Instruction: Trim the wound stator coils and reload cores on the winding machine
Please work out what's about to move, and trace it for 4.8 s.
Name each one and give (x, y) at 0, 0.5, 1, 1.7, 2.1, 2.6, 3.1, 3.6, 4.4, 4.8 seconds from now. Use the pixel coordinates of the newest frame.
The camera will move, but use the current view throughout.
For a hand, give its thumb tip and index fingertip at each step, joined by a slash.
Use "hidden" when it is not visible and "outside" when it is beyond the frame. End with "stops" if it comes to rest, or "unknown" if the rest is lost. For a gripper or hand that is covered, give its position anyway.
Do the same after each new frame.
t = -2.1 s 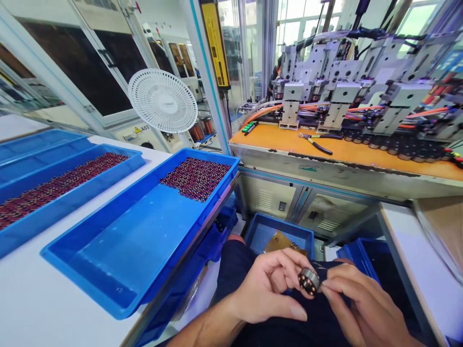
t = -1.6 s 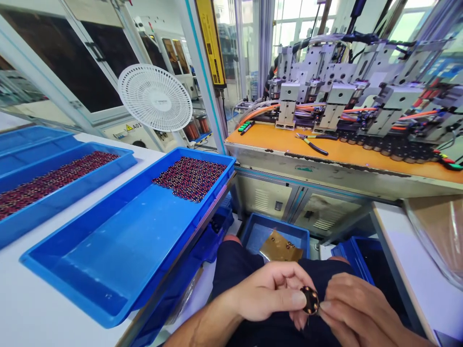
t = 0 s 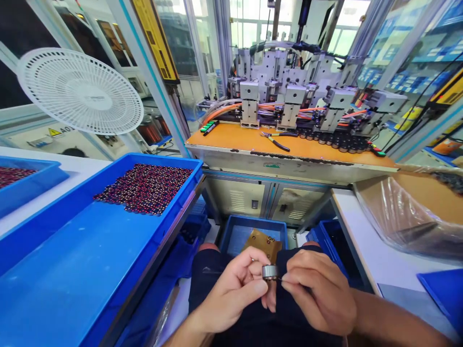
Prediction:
copper-wound stator: (270, 273) (270, 268) (267, 265) (272, 252) (272, 254) (270, 254) (272, 262) (257, 255) (214, 233) (221, 242)
green and black cutting pliers: (275, 139) (275, 139) (275, 139) (275, 139) (275, 139) (275, 139) (275, 139) (275, 139) (272, 136) (280, 169)
left hand: (266, 285)/(270, 274) (273, 279)/(264, 263) (268, 280)/(263, 266) (277, 271)/(276, 245) (272, 264)/(277, 247) (270, 262)/(274, 251) (266, 270)/(277, 260) (254, 262)/(262, 254) (213, 244)/(216, 235) (220, 250)/(224, 242)
right hand: (291, 280)/(285, 286) (288, 264)/(285, 272) (276, 274)/(269, 269) (284, 259)/(283, 250) (284, 276)/(284, 258) (300, 255)/(302, 265) (287, 264)/(282, 260) (270, 259)/(271, 262) (269, 142)/(275, 139) (287, 182)/(278, 165)

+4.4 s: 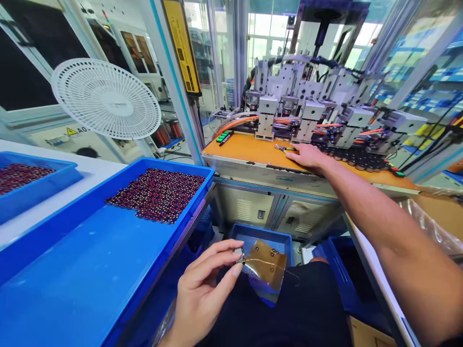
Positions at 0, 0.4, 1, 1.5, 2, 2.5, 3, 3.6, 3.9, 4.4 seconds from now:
copper-wound stator: (239, 255) (249, 267) (276, 279) (275, 284) (273, 286) (277, 288) (277, 291) (275, 289) (257, 288) (127, 251)
green and black cutting pliers: (289, 150) (299, 185) (293, 317) (301, 319) (303, 303) (318, 327) (316, 325) (307, 309) (298, 305) (277, 149)
left hand: (237, 267)/(243, 259) (246, 276)/(254, 269) (270, 291)/(281, 284) (268, 294)/(281, 288) (267, 300)/(276, 297) (263, 303)/(262, 294) (263, 303)/(263, 293) (265, 301)/(262, 289) (257, 298)/(252, 280) (131, 245)/(133, 244)
right hand: (285, 156)/(291, 154) (305, 199)/(296, 181) outside/(283, 297) outside/(291, 300) (309, 343)/(295, 289) outside/(317, 312) outside/(313, 309) outside/(292, 320) outside/(286, 323) (281, 159)/(278, 143)

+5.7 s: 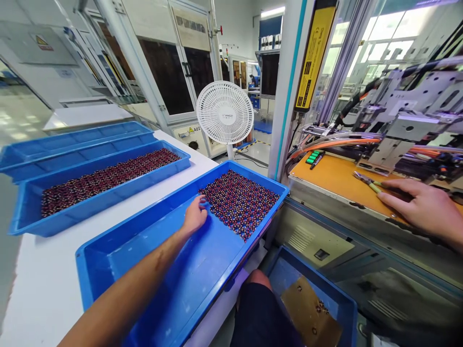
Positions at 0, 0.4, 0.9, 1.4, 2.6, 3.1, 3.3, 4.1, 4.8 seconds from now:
copper-wound stator: (203, 200) (202, 195) (208, 189) hidden hidden hidden hidden hidden hidden
left hand: (212, 203)/(209, 197) (209, 200)/(208, 192) (214, 194)/(212, 186) (225, 187)/(224, 180) outside unknown
right hand: (381, 196)/(380, 187) (381, 196)/(380, 187) (381, 195)/(380, 186) (380, 194)/(379, 186) outside unknown

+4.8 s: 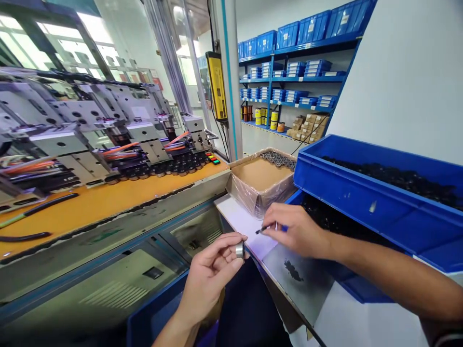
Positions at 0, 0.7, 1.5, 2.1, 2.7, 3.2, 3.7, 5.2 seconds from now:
steel stator core: (240, 251) (247, 267) (248, 266) (248, 267) (248, 269) (249, 261) (250, 278) (228, 266)
black plastic insulator cap: (261, 230) (255, 266) (254, 266) (254, 268) (255, 270) (253, 259) (250, 272) (223, 267)
left hand: (242, 259)/(242, 243) (252, 277)/(250, 260) (257, 277)/(252, 254) (257, 280)/(252, 256) (259, 282)/(253, 257) (259, 268)/(250, 251) (257, 287)/(252, 271) (237, 275)/(231, 257)
right hand: (264, 231)/(264, 232) (255, 275)/(262, 276) (257, 268)/(254, 261) (257, 270)/(254, 262) (258, 278)/(256, 267) (258, 269)/(251, 257) (265, 275)/(252, 271) unknown

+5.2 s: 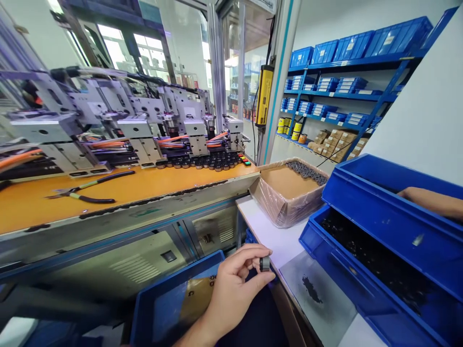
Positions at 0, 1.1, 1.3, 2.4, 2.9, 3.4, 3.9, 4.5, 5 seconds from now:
steel stator core: (265, 264) (291, 264) (290, 265) (294, 273) (296, 266) (295, 269) (293, 265) (291, 265) (190, 171)
left hand: (273, 276)/(270, 256) (298, 276)/(297, 253) (295, 278)/(294, 253) (291, 278)/(296, 268) (290, 266)/(293, 250) (287, 272)/(292, 264) (287, 264)/(289, 255) (289, 271)/(286, 264) (198, 170)/(193, 170)

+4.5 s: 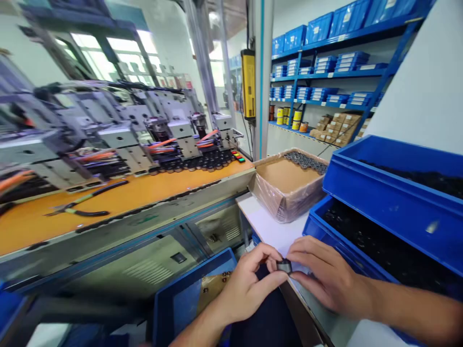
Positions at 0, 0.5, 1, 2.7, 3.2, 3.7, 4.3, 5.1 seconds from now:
steel stator core: (284, 266) (181, 174) hidden hidden hidden hidden hidden hidden
steel stator core: hidden hidden hidden hidden hidden (311, 168) (258, 224) (279, 264)
left hand: (283, 273)/(280, 264) (189, 172)/(184, 173) (190, 168)/(188, 164) (317, 176)/(316, 172) (321, 178)/(322, 173) (315, 171)/(314, 169) (254, 229)/(256, 217) (284, 274)/(282, 252)

